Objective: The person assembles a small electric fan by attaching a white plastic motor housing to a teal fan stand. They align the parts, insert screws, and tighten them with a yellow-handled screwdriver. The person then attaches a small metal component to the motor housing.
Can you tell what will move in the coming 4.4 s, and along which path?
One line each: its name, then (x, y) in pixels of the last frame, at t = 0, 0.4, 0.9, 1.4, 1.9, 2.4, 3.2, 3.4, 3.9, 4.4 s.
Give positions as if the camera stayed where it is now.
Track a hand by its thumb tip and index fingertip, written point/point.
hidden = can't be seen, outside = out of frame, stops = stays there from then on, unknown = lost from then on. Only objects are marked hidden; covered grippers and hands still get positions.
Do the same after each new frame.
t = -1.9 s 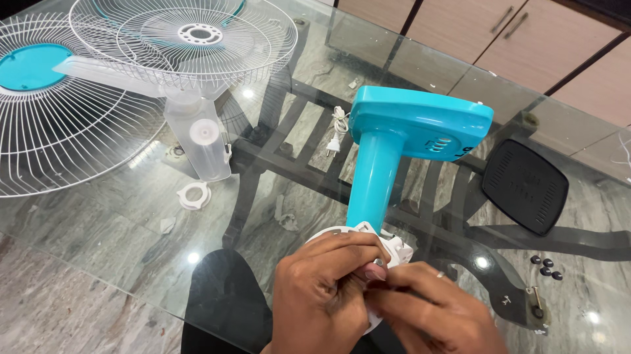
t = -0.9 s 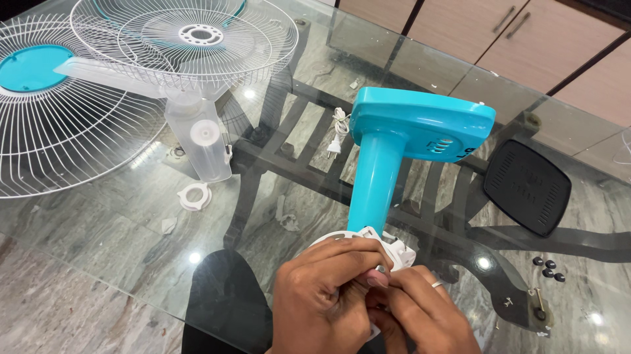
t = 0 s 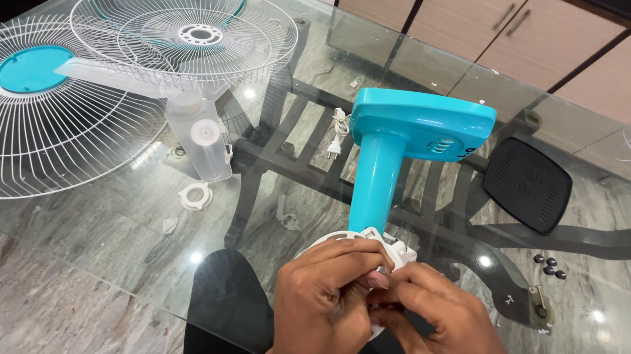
left hand: (373, 273)/(383, 266) (374, 268)/(384, 266) (373, 264)/(383, 259) (372, 267)/(382, 259) (371, 266)/(382, 258) (372, 263)/(384, 256) (362, 271)/(381, 269) (360, 272)/(380, 270) (371, 262)/(384, 262) (374, 260)/(385, 259)
right hand: (379, 315)/(372, 296) (375, 315)/(377, 300) (376, 291)/(380, 280) (371, 292)/(379, 282) (372, 310)/(377, 292) (380, 302)/(374, 271) (380, 308)/(374, 281) (380, 307)/(375, 282) (378, 309)/(373, 283) (380, 307)/(369, 274)

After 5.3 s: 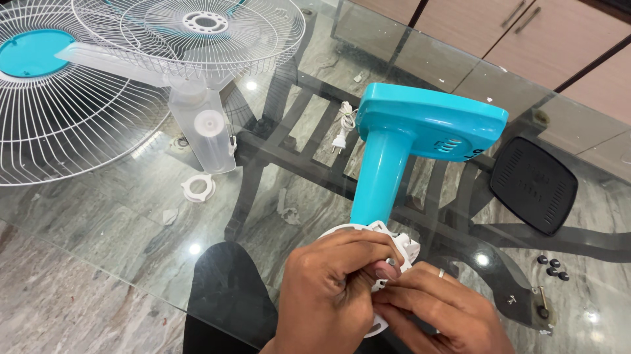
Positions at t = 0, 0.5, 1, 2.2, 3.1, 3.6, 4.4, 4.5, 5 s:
yellow-handled screwdriver: hidden hidden hidden (460, 308) (436, 318) (427, 314) (417, 297) (416, 300) (405, 300)
left hand: (375, 262)/(391, 260) (371, 262)/(389, 257) (375, 261)/(390, 259) (375, 254)/(383, 259) (376, 253)/(387, 259) (369, 259)/(385, 258) (368, 255)/(381, 252) stops
right hand: (375, 310)/(381, 292) (395, 306)/(398, 288) (393, 288)/(404, 262) (518, 283)/(438, 288) (482, 302)/(413, 281) (435, 340)/(439, 301) (409, 309)/(436, 271) (407, 319)/(436, 282) (409, 315)/(412, 290)

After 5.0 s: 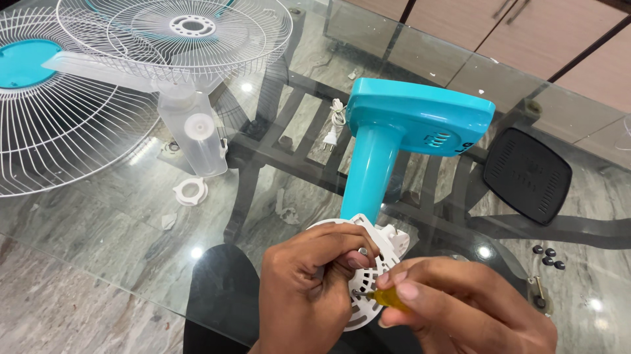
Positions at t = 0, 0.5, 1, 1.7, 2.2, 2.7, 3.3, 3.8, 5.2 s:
white slotted plastic motor cover: (348, 272) (347, 273) (347, 274) (349, 274) (349, 274) (346, 270) (350, 271) (357, 273) (365, 271)
yellow-handled screwdriver: (391, 297) (388, 300) (388, 293) (401, 304) (413, 301) (413, 269) (400, 261) (411, 268) (418, 254)
left hand: (356, 251)/(367, 251) (359, 250)/(369, 250) (354, 252)/(367, 250) (352, 253)/(365, 251) (356, 252)/(365, 252) (346, 251)/(364, 241) (377, 249)/(384, 232) (386, 283)/(386, 226) (375, 268)/(381, 253)
right hand: (397, 312)/(397, 287) (414, 314)/(402, 289) (421, 301)/(398, 273) (389, 323)/(426, 273) (404, 308)/(420, 273) (374, 268)/(387, 221) (365, 251)/(367, 228) (365, 260)/(372, 250) (367, 255)/(371, 239)

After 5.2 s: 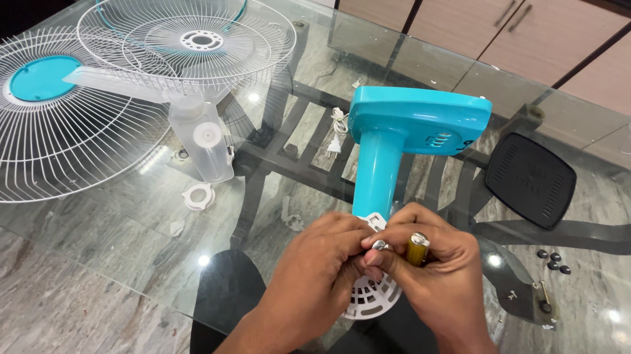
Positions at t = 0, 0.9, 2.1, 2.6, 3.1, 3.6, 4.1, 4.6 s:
white slotted plastic motor cover: (365, 268) (371, 274) (377, 273) stops
yellow-handled screwdriver: (416, 252) (443, 253) (447, 288) (433, 295) (431, 288) (432, 290) (430, 296) (421, 302)
left hand: (374, 265)/(380, 251) (377, 268)/(384, 258) (382, 266)/(387, 256) (385, 265)/(388, 256) (385, 270)/(385, 264) (383, 270)/(386, 264) (383, 267)/(387, 258) (380, 268)/(389, 257)
right hand: (367, 253)/(371, 238) (464, 246)/(433, 230) (436, 294)/(474, 259) (461, 309)/(447, 271) (428, 298)/(445, 261) (436, 312)/(457, 267) (449, 313)/(454, 271) (448, 324)/(440, 283)

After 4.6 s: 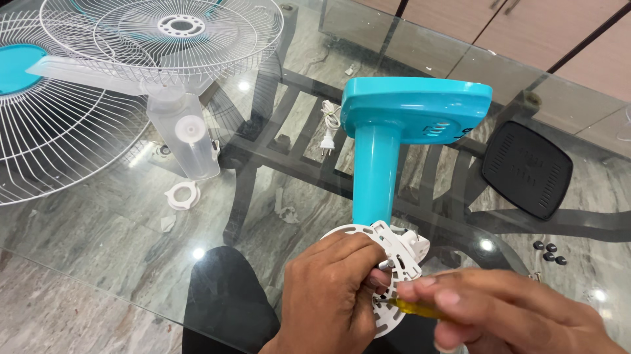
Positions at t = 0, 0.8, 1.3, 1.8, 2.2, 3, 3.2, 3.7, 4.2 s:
teal fan stand: (385, 140) (380, 139) (384, 137) (384, 141) (389, 151) (393, 155) (393, 150) (389, 141) (383, 138)
yellow-handled screwdriver: (416, 308) (430, 288) hidden hidden hidden hidden hidden (455, 282) (442, 289)
left hand: (373, 272)/(382, 260) (375, 277)/(379, 269) (373, 277)/(382, 267) (368, 268)/(382, 256) (376, 261)/(383, 251) (369, 267)/(372, 276) (371, 268)/(378, 269) (374, 279)/(381, 261) (371, 281)/(380, 261)
right hand: (444, 330)/(436, 289) (436, 305)/(447, 263) (432, 325)/(435, 306) outside/(370, 350) (356, 352)/(361, 342) outside outside (438, 302)/(485, 241) (430, 308)/(474, 258)

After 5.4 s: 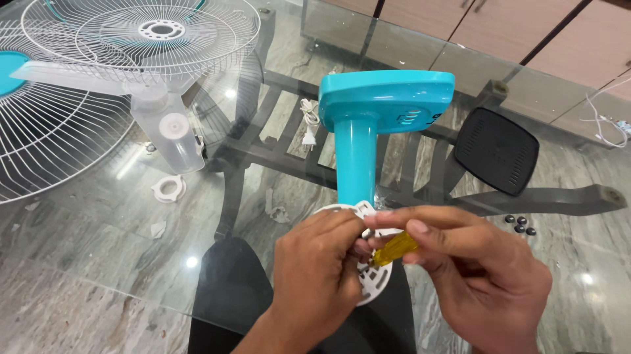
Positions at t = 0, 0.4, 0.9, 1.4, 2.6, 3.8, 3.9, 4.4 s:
yellow-handled screwdriver: (394, 249) (393, 252) (399, 255) (403, 265) (406, 260) (415, 260) (409, 266) (392, 270)
right hand: (416, 238)/(415, 236) (401, 252)/(412, 236) (414, 245)/(422, 238) (417, 264)/(432, 249) (405, 272)/(429, 242) (422, 275)/(447, 241) (419, 278)/(438, 247) (401, 282)/(416, 259)

